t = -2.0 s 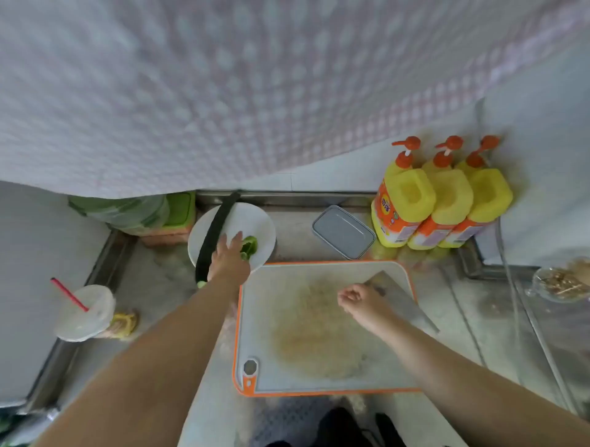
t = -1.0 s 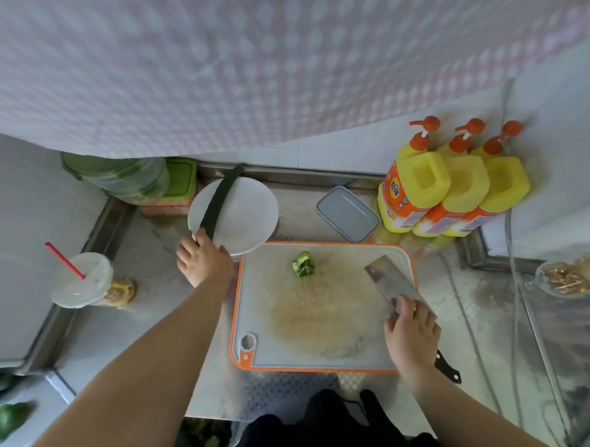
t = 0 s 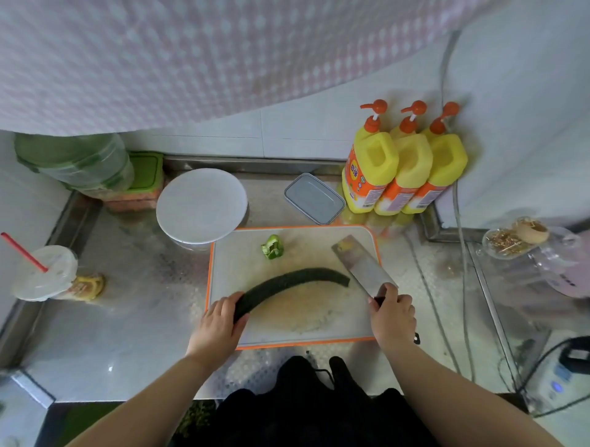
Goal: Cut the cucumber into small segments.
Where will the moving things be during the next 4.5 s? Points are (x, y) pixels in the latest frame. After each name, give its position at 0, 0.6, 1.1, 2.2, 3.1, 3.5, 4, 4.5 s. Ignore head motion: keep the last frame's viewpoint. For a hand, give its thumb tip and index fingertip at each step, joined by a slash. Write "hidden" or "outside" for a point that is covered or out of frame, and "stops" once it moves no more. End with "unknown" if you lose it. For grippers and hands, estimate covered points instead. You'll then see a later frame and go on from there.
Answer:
cleaver: (361, 265) (353, 248) (322, 258) (297, 287) (296, 295) (369, 249) (364, 250) (344, 248)
dark green cucumber: (286, 280) (293, 288) (291, 286) (276, 291) (260, 307) (320, 281) (310, 289) (240, 245)
cucumber segment: hidden hidden hidden hidden (303, 274) (311, 269) (303, 276) (230, 237)
left hand: (247, 313)/(240, 298) (264, 317)/(257, 303) (276, 315)/(263, 304) (260, 316)/(250, 307) (250, 324)/(249, 312) (308, 290)/(304, 270) (301, 302)/(299, 264) (240, 262)/(218, 227)
right hand: (371, 298)/(383, 292) (363, 276)/(365, 284) (335, 287)/(337, 296) (321, 312)/(325, 315) (319, 315)/(324, 321) (368, 283)/(367, 291) (365, 283)/(365, 289) (349, 281)/(353, 298)

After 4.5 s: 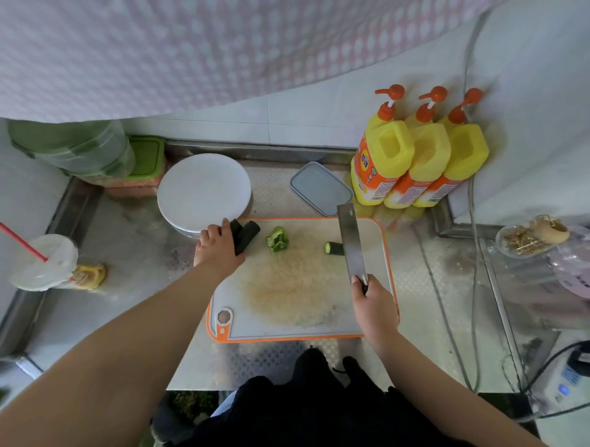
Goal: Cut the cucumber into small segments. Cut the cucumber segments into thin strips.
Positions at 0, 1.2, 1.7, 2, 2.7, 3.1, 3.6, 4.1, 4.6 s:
cleaver: (352, 243) (372, 257) (325, 279) (321, 278) (318, 276) (319, 278) (322, 282) stops
cucumber segment: (234, 229) (226, 239) stops
tapered cucumber segment: (336, 248) (338, 274) (319, 291) (314, 292) (312, 289) (312, 289) (315, 294) stops
left hand: (245, 254)/(222, 217) (322, 265)/(335, 261) (310, 289)/(309, 281) (312, 286)/(300, 282) (310, 287)/(306, 286) (310, 286)/(305, 288) (311, 292)/(307, 292) stops
right hand: (357, 277)/(361, 296) (384, 286)/(390, 300) (340, 306)/(346, 319) (335, 306)/(341, 319) (334, 302)/(338, 313) (335, 305)/(339, 315) (337, 311)/(341, 318) (339, 313)/(343, 321) (341, 316)/(346, 324)

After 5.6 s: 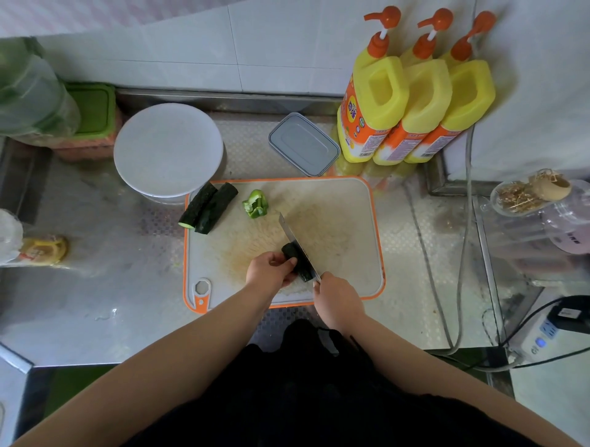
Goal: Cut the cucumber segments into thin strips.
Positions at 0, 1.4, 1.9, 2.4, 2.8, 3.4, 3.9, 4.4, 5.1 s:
right hand: (320, 277)/(322, 279) (317, 283)/(322, 289) (315, 283)/(320, 286) (317, 280)/(322, 283) (317, 284)/(322, 286) (318, 284)/(323, 288) (313, 285)/(318, 286) (307, 293)/(306, 262) (314, 283)/(317, 284)

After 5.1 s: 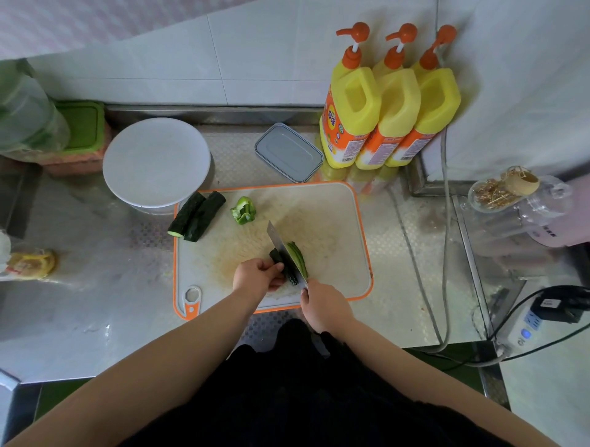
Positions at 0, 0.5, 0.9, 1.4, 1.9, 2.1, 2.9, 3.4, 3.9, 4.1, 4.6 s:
cleaver: (287, 255) (287, 252) (286, 255) (284, 256) (280, 251) (282, 252) (283, 255) (286, 264) (287, 269) (285, 265) (285, 262)
right hand: (303, 285)/(307, 286) (304, 283)/(308, 288) (304, 287)/(309, 286) (303, 290)/(307, 288) (300, 288)/(305, 290) (304, 290)/(307, 290) (302, 294)/(306, 288) (296, 297)/(294, 265) (293, 300)/(292, 266) (288, 297)/(298, 262) (299, 294)/(296, 269)

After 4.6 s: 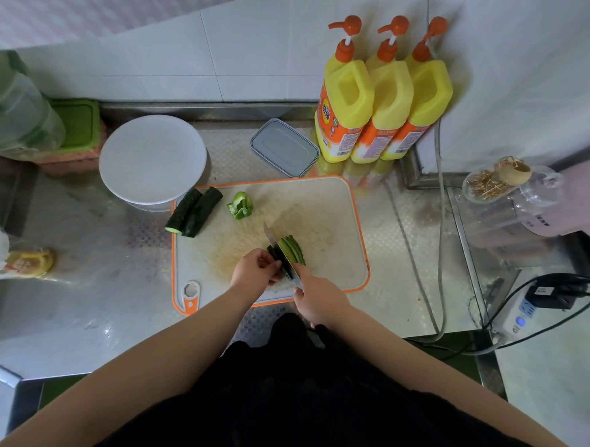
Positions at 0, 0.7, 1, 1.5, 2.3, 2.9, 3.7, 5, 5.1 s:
cleaver: (282, 255) (287, 246) (282, 249) (283, 245) (279, 250) (282, 247) (277, 247) (277, 246) (273, 243)
left hand: (278, 262)/(272, 265) (277, 263)/(272, 264) (274, 265)/(272, 264) (275, 263)/(273, 263) (274, 263)/(272, 263) (266, 266)/(270, 263) (267, 265)/(273, 263) (269, 262)/(275, 261) (271, 262)/(275, 259)
right hand: (297, 286)/(293, 263) (301, 275)/(307, 275) (297, 277)/(303, 279) (298, 276)/(302, 276) (297, 281)/(303, 280) (297, 276)/(305, 277) (299, 283)/(302, 282) (299, 280)/(300, 275) (299, 280)/(299, 274)

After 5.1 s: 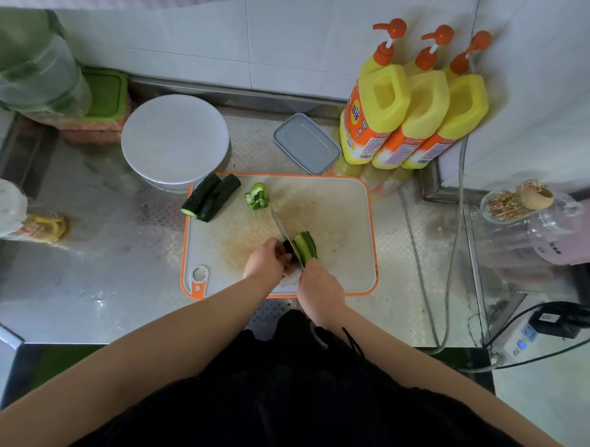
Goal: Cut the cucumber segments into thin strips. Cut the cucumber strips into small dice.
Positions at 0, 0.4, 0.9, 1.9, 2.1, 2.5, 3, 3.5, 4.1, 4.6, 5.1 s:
cleaver: (287, 238) (291, 242) (307, 245) (335, 242) (326, 242) (289, 251) (288, 250) (278, 257) (276, 257) (269, 255) (265, 252)
tapered cucumber segment: (289, 252) (290, 249) (295, 250) (301, 263) (286, 265) (273, 268) stops
left hand: (281, 256)/(286, 254) (277, 257)/(283, 242) (296, 253)/(287, 244) (284, 266)/(292, 254) (279, 264)/(279, 257) (257, 281)/(266, 258) (267, 281)/(273, 268) (258, 266)/(257, 259) (265, 271)/(269, 264) (259, 272)/(268, 266) (260, 269)/(268, 267)
right hand: (308, 277)/(308, 272) (311, 280)/(307, 263) (320, 274)/(320, 273) (340, 275)/(343, 275) (334, 276)/(342, 286) (310, 276)/(318, 281) (306, 277)/(312, 276) (302, 281)/(310, 286) (298, 283)/(306, 289) (295, 278)/(304, 286) (303, 276)/(301, 280)

